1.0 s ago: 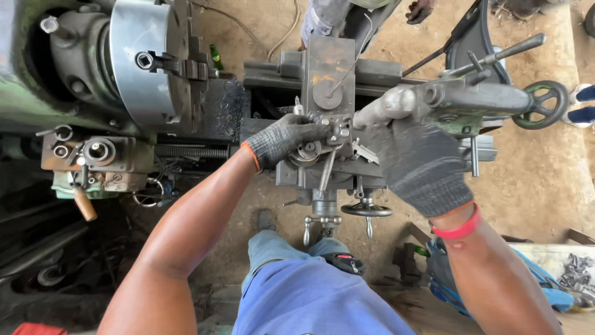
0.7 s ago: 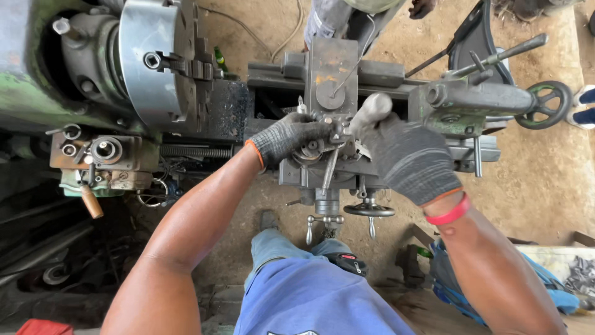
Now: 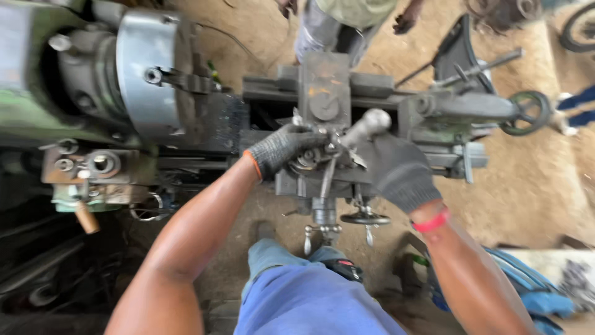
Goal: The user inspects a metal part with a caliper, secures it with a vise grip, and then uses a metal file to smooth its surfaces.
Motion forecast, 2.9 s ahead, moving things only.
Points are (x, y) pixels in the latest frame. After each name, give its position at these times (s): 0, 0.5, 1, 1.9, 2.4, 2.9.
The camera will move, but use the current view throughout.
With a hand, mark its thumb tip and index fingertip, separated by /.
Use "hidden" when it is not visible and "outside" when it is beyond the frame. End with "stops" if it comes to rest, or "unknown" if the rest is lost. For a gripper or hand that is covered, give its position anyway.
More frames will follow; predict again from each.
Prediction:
metal tensioner assembly with pulleys: (316, 149) (266, 151) (303, 140) (311, 140) (236, 153) (361, 183)
steel hammer: (365, 128) (411, 169) (384, 148) (369, 116) (474, 213) (388, 186)
left hand: (328, 143)/(323, 150) (259, 138)/(280, 143) (309, 130)/(313, 137) (326, 132)/(313, 145) (238, 179)/(238, 146) (359, 165)/(345, 174)
right hand: (368, 157)/(360, 136) (402, 187)/(404, 200) (380, 172)/(376, 159) (377, 139)/(363, 118) (460, 226)/(455, 217) (393, 200)/(390, 194)

